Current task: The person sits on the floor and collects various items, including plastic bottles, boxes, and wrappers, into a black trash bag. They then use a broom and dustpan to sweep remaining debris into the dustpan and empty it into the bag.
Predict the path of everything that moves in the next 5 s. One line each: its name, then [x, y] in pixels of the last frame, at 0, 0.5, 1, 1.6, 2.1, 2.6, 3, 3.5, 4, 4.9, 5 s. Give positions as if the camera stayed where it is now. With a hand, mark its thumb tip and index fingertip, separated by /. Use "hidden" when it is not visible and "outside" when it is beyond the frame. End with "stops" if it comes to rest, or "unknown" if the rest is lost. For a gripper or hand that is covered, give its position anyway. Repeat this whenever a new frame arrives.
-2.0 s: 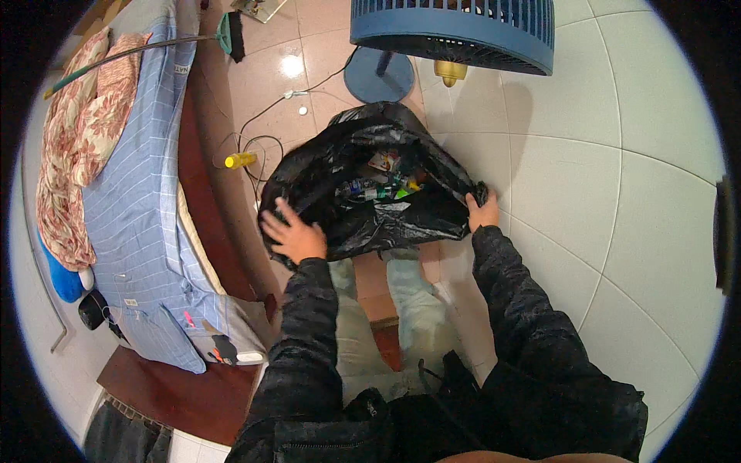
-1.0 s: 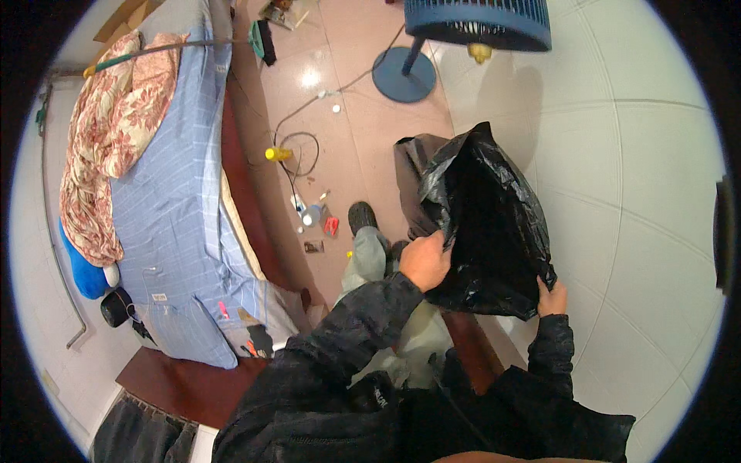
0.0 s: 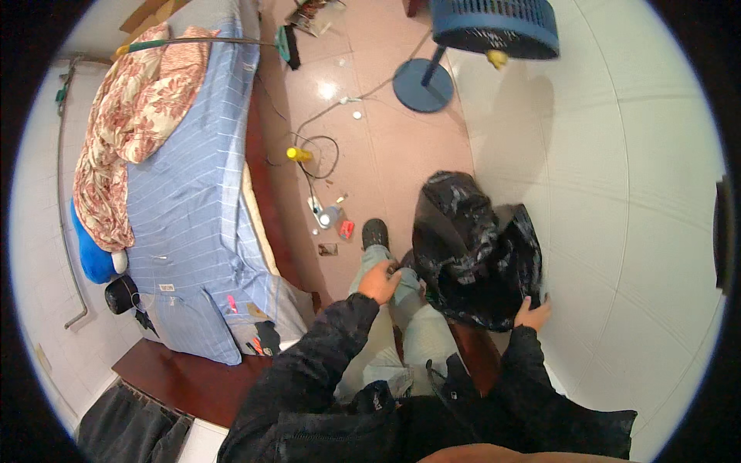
black trash bag: [475, 252] [457, 201] stops
broom with teal head: [222, 39] [222, 39] [222, 39] [232, 61] [335, 108] [339, 122] [362, 128] [425, 175] [456, 163] [464, 159] [468, 168]
metal long-handled dustpan: [317, 15] [317, 15] [317, 15] [317, 15] [317, 15] [316, 15] [316, 25] [310, 65] [362, 223] [382, 307] [385, 308]
left hand: [401, 274]/[394, 264] [305, 270]/[301, 265] [231, 177]/[222, 177] [177, 60]/[172, 68] outside outside outside [210, 21]/[212, 12] [250, 403]/[246, 398] [392, 374]/[397, 382] [393, 375]/[399, 384]
right hand: [525, 297]/[543, 294] [416, 233]/[422, 223] [380, 166]/[390, 162] [279, 73]/[277, 95] [351, 115]/[356, 123] [362, 157]/[367, 160] [394, 165]/[400, 165] [482, 245]/[481, 223] [489, 229]/[494, 210] [500, 235]/[512, 230] [516, 249]/[527, 235]

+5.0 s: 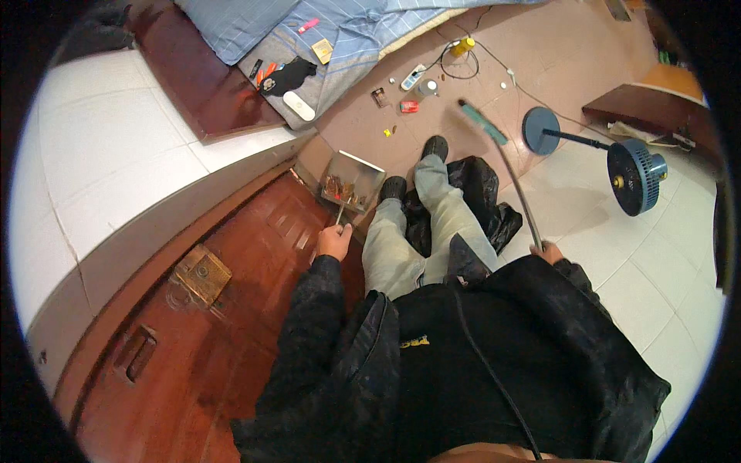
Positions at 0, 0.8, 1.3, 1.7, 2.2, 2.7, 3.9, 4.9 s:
broom with teal head: [518, 188] [396, 158] [377, 162] [398, 158] [419, 159] [441, 163] [436, 90] [449, 142]
metal long-handled dustpan: [351, 182] [350, 201] [365, 217] [363, 209] [363, 186] [356, 169] [351, 170] [348, 169]
left hand: [349, 226]/[340, 239] [366, 266]/[361, 281] [382, 289]/[376, 296] [376, 288]/[368, 298] [354, 254]/[346, 266] [350, 224]/[342, 235] [352, 196]/[344, 205] [349, 194]/[342, 202]
right hand: [531, 246]/[537, 249] [475, 164]/[483, 154] [424, 163]/[435, 155] [454, 171]/[467, 169] [476, 191]/[490, 194] [501, 204]/[510, 207] [441, 134]/[448, 122] [487, 196]/[489, 174]

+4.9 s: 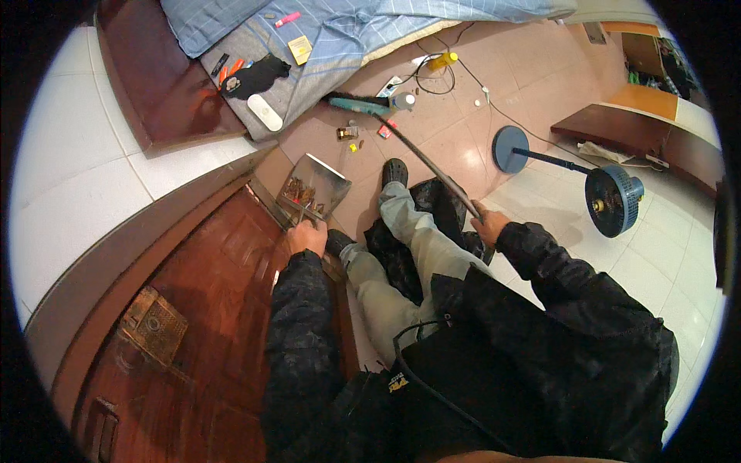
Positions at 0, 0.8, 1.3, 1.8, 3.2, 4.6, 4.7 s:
broom with teal head: [426, 162] [423, 203] [400, 239] [464, 210] [492, 229] [485, 237] [485, 238]
metal long-handled dustpan: [314, 189] [325, 201] [320, 208] [345, 173] [320, 177] stops
clear plastic bottle: [402, 102] [402, 102] [402, 102] [402, 102] [305, 140] [331, 158] [332, 159]
left hand: [319, 219]/[309, 229] [320, 217]/[311, 221] [321, 217]/[312, 222] [348, 202]/[333, 198] [308, 156]/[297, 150] [420, 78]/[410, 71] [421, 78]/[411, 69]
right hand: [472, 224]/[473, 200] [442, 256]/[447, 243] [440, 291]/[442, 269] [510, 281]/[510, 260] [535, 295]/[539, 295] [528, 302]/[530, 302] [528, 302]/[530, 302]

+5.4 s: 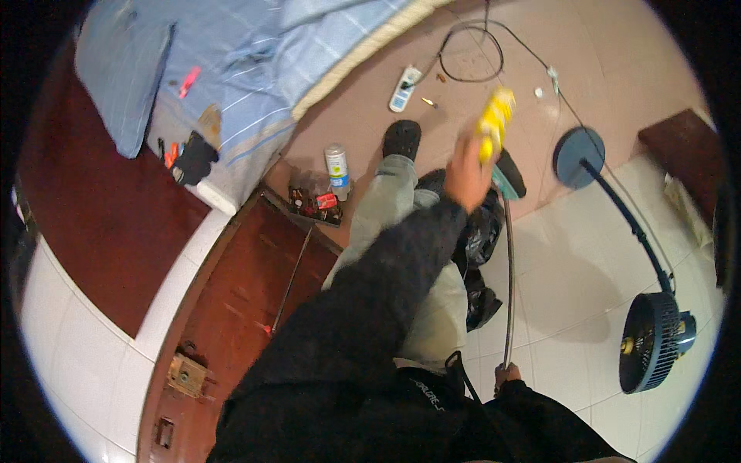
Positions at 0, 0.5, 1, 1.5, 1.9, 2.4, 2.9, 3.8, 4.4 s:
broom with teal head: [511, 272] [521, 268] [520, 276] [524, 264] [525, 237] [526, 265] [517, 267] [522, 243] [510, 245]
yellow plastic bottle: [494, 122] [201, 145] [166, 150] [179, 154] stops
clear plastic bottle: [337, 170] [337, 170] [337, 170] [337, 170] [334, 162] [293, 171] hidden hidden hidden
white power strip with cords: [405, 88] [405, 88] [405, 88] [405, 88] [405, 88] [405, 88] [405, 88] [427, 62] [402, 98]
left hand: [494, 158]/[481, 135] [214, 173]/[188, 176] [146, 194]/[158, 188] [354, 196]/[342, 193] [348, 175]/[335, 172] [287, 160]/[300, 157] [276, 157]/[288, 159] [436, 70]/[424, 61] [441, 46]/[427, 39]
right hand: [498, 368]/[502, 371] [518, 358]/[523, 368] [513, 361]/[514, 371] [522, 368]/[525, 376] [528, 374]/[533, 384] [518, 381]/[524, 390] [501, 377]/[508, 387] [502, 322]/[502, 333] [489, 320]/[487, 326]

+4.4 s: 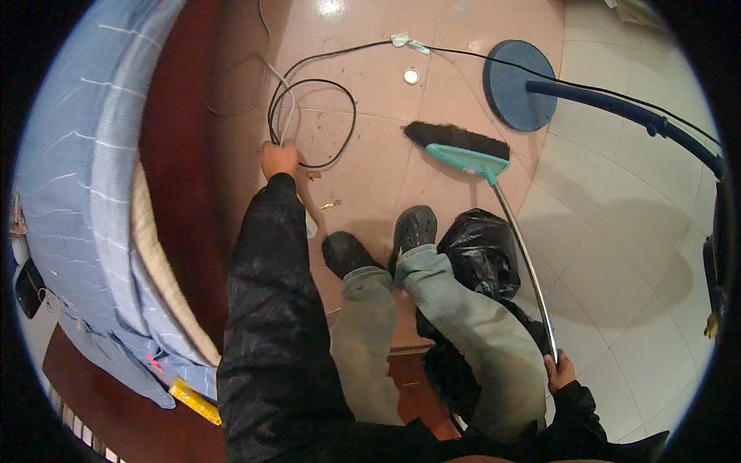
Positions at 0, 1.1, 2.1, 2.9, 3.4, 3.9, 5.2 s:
broom with teal head: [527, 257] [555, 244] [523, 256] [455, 269] [461, 230] [530, 261] [455, 282]
white power strip with cords: [308, 220] [298, 312] [265, 388] [203, 402] [252, 411] [275, 367] [261, 250]
left hand: [287, 143]/[274, 146] [67, 359]/[101, 353] unknown
right hand: [548, 357]/[551, 357] [563, 342]/[564, 339] [547, 323]/[539, 331] [498, 318]/[509, 311] [482, 288]/[484, 284] [545, 312]/[543, 325] [482, 322]/[496, 318]

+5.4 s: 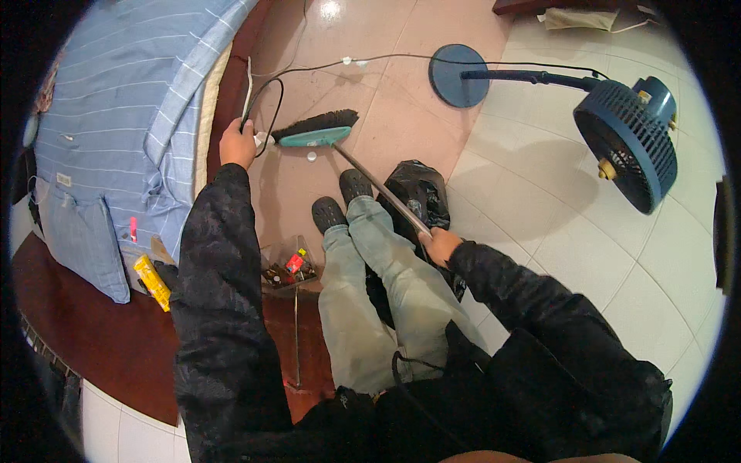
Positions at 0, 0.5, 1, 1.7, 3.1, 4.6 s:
broom with teal head: [384, 193] [421, 159] [401, 152] [392, 181] [330, 274] [466, 162]
metal long-handled dustpan: [287, 263] [287, 263] [287, 263] [278, 282] [255, 299] [271, 247]
white power strip with cords: [259, 140] [266, 76] [280, 70] stops
small red box: [295, 263] [295, 263] [295, 263] [290, 272] [267, 294] [284, 252]
white bottle cap: [311, 156] [311, 156] [311, 156] [311, 156] [290, 243] hidden
left hand: [250, 121]/[247, 121] [271, 77]/[265, 70] [310, 275]/[298, 269] [292, 355]/[290, 353] [284, 340]/[290, 346] [260, 223]/[254, 221]
right hand: [420, 233]/[432, 240] [462, 218]/[474, 229] [438, 201]/[452, 210] [429, 210]/[442, 227] [373, 294]/[395, 302] [492, 209]/[489, 238]

